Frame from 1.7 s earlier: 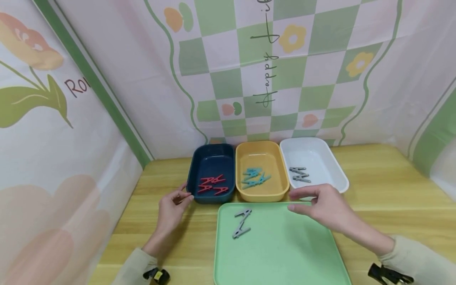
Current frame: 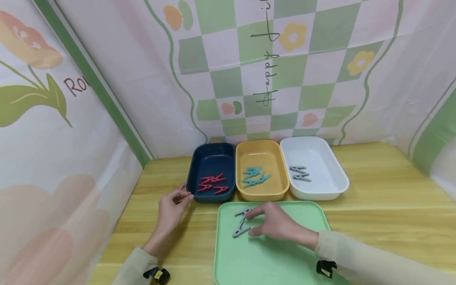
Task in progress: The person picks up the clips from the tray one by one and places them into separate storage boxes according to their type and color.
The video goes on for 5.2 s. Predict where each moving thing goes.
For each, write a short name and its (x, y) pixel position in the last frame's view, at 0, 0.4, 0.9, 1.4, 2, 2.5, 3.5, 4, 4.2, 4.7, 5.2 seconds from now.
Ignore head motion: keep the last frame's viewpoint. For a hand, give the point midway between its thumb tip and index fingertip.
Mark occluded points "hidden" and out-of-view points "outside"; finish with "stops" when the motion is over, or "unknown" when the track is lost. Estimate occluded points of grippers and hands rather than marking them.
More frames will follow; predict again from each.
gray clothespin: (241, 230) (241, 230) (239, 232) (241, 233) (244, 231) (243, 231) (251, 217) (261, 199) (265, 194) (278, 182) (290, 169)
right hand: (256, 226) (252, 226) (252, 228) (255, 229) (260, 228) (258, 229) (266, 213) (277, 198) (281, 193) (295, 182) (307, 167)

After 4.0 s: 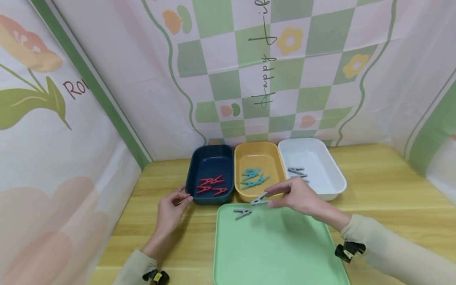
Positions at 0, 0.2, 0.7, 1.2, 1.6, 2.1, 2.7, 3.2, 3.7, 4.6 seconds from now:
gray clothespin: (259, 200) (264, 195) (276, 183) (288, 170) (295, 161) (296, 157) (296, 158) (296, 160) (302, 164) (302, 164)
right hand: (275, 199) (280, 194) (294, 183) (305, 168) (312, 159) (311, 155) (310, 156) (310, 158) (313, 157) (309, 166)

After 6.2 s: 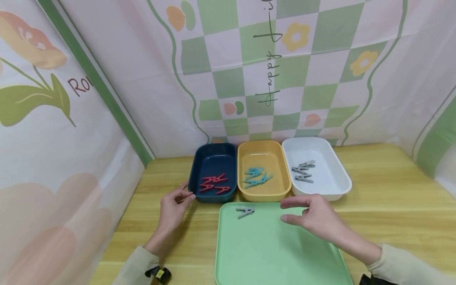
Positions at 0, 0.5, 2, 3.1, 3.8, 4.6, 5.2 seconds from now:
gray clothespin: (246, 212) (246, 212) (246, 212) (246, 221) (246, 221) (250, 216) (259, 202)
right hand: (289, 211) (277, 215) (254, 212) (254, 221) (257, 223) (261, 216) (271, 202)

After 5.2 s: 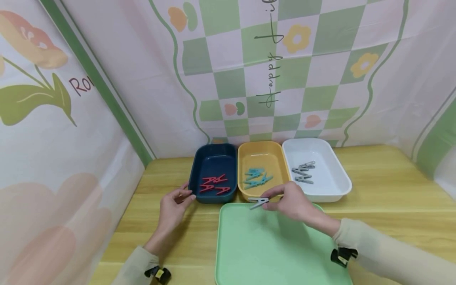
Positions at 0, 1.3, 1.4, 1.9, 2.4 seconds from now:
gray clothespin: (259, 203) (299, 166) (300, 165) stops
right hand: (271, 203) (310, 166) stops

